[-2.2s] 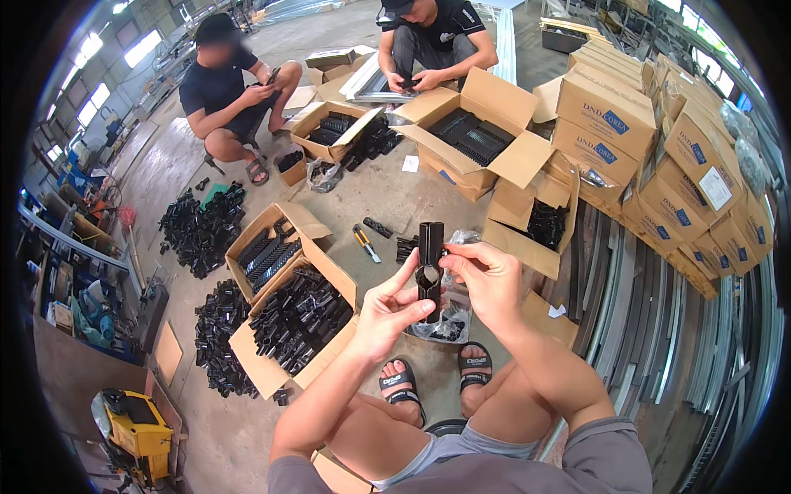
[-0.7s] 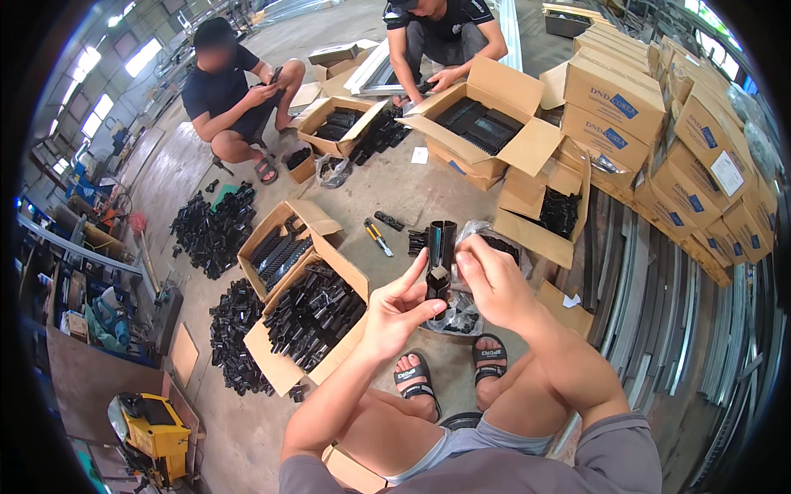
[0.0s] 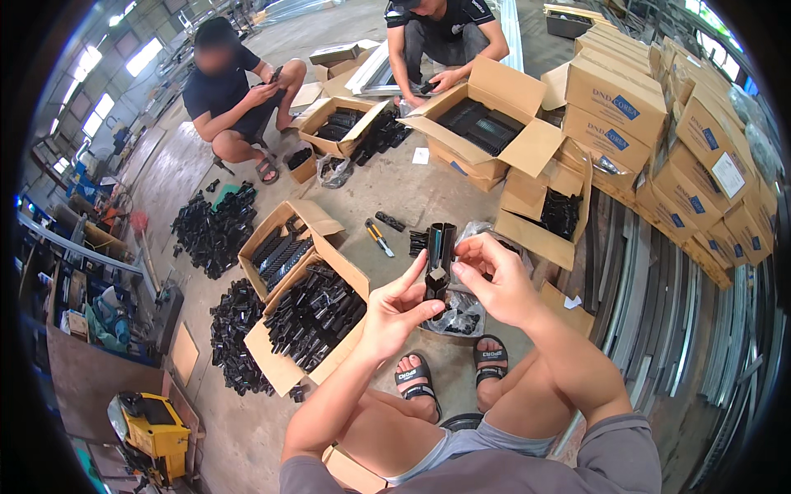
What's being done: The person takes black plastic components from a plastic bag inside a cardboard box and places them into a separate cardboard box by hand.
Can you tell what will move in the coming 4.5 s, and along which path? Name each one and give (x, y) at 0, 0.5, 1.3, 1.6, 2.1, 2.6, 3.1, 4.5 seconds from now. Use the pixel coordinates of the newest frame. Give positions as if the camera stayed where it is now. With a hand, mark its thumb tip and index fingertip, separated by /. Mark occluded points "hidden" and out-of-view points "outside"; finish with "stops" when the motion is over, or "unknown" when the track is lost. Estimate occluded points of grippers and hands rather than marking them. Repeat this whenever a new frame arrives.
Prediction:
black pipe joint connector: (439, 264) (447, 271) (411, 268) (427, 277) (444, 283) (445, 278) (428, 288) (429, 295)
left hand: (441, 306)/(424, 249) (440, 309)/(433, 258) (412, 284)/(423, 280) (431, 303)/(434, 280) (447, 310)/(442, 279) (443, 310)/(435, 269) (416, 313)/(424, 276) (415, 319)/(426, 284)
right hand: (460, 260)/(462, 256) (460, 262)/(458, 238) (439, 321)/(421, 314) (434, 268)/(435, 232) (449, 273)/(447, 246) (470, 254)/(462, 236) (514, 264)/(513, 263) (486, 247)/(483, 242)

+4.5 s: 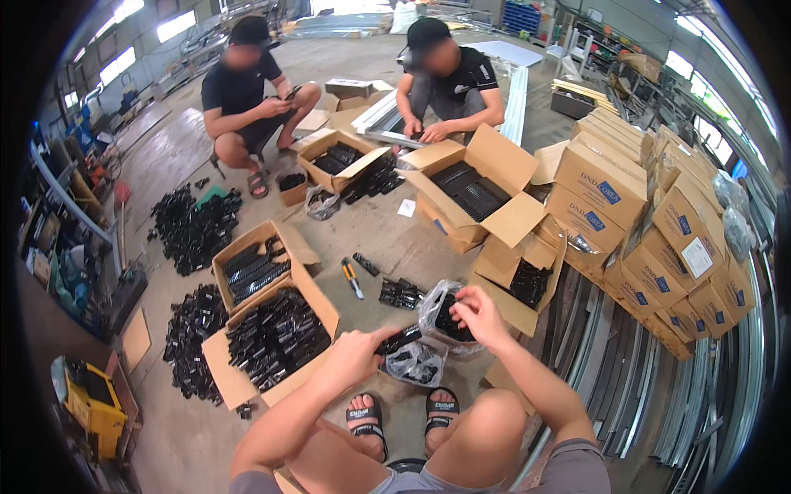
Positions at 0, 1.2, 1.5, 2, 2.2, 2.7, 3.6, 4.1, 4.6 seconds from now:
black pipe joint connector: (398, 340) (395, 339) (394, 325) (365, 317) (379, 314) (345, 298) (392, 305) stops
left hand: (382, 360)/(397, 329) (385, 356)/(394, 325) (380, 349)/(388, 321) (364, 338)/(365, 306) (368, 340)/(371, 309) (346, 325)/(340, 292) (394, 330)/(380, 289) (396, 333)/(384, 292) (399, 331)/(386, 292)
right hand: (458, 305)/(455, 300) (412, 335)/(410, 329) (436, 305)/(437, 301) (426, 373)/(427, 373) (429, 372)/(430, 374) (428, 356)/(425, 354) (415, 297)/(415, 286) stops

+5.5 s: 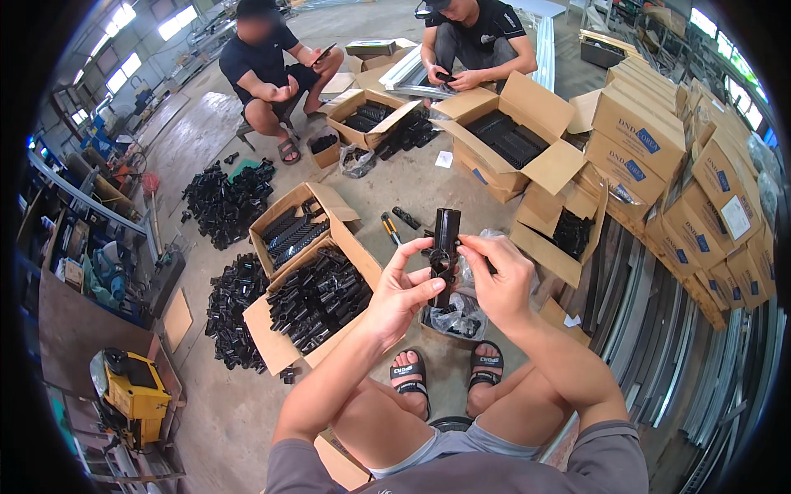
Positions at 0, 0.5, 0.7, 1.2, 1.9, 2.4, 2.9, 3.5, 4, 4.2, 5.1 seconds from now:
black pipe joint connector: (444, 257) (445, 259) (444, 258) (445, 255) (442, 254) (443, 256) (439, 253) (373, 258) (319, 264) hidden hidden
left hand: (442, 284)/(429, 240) (439, 284)/(432, 243) (440, 285)/(430, 242) (443, 290)/(430, 246) (441, 289)/(427, 244) (441, 290)/(429, 245) (440, 291)/(429, 244) (372, 283)/(369, 248) (319, 273)/(314, 253) (344, 231)/(338, 223) (438, 249)/(438, 246)
right hand: (466, 248)/(468, 237) (468, 251)/(468, 240) (466, 251)/(469, 241) (461, 249)/(469, 249) (462, 254)/(469, 248) (460, 255)/(466, 245) (458, 256)/(464, 247) (513, 264)/(511, 295) (490, 300)/(489, 306) (494, 297)/(494, 305) (472, 349)/(461, 321)

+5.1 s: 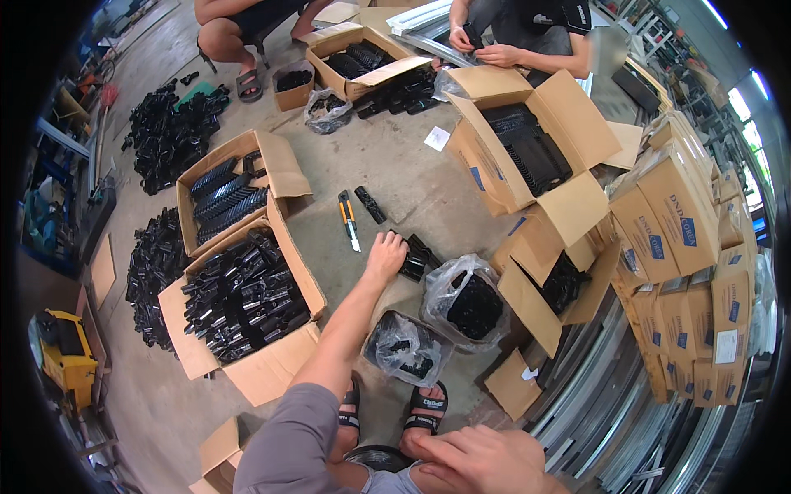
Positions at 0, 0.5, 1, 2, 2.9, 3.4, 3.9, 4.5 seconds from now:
black pipe joint connector: (402, 257) (472, 309) (462, 404) (462, 404) (465, 403) (416, 366) (417, 354) (414, 358)
left hand: (400, 252)/(401, 248) (461, 326)/(451, 314) (454, 411)/(465, 391) (457, 436)/(458, 401) (445, 438)/(449, 403) (374, 374)/(384, 363) (379, 364)/(389, 351) (375, 367)/(383, 353)
right hand: (434, 475)/(427, 441) (490, 374)/(498, 347) (495, 396)/(480, 383) (499, 394)/(484, 379) (491, 406)/(479, 367) (487, 312)/(486, 307) (490, 300)/(490, 298) (485, 315)/(484, 303)

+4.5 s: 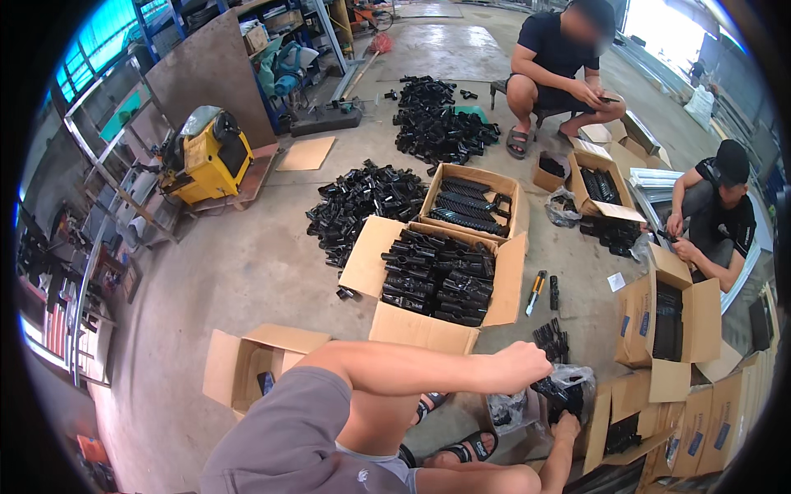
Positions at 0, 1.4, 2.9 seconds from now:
left hand: (520, 377)/(533, 373) (522, 377)/(546, 366) (528, 391)/(571, 377)
right hand: (555, 426)/(562, 417) (617, 407)/(610, 402) (590, 390)/(589, 381)

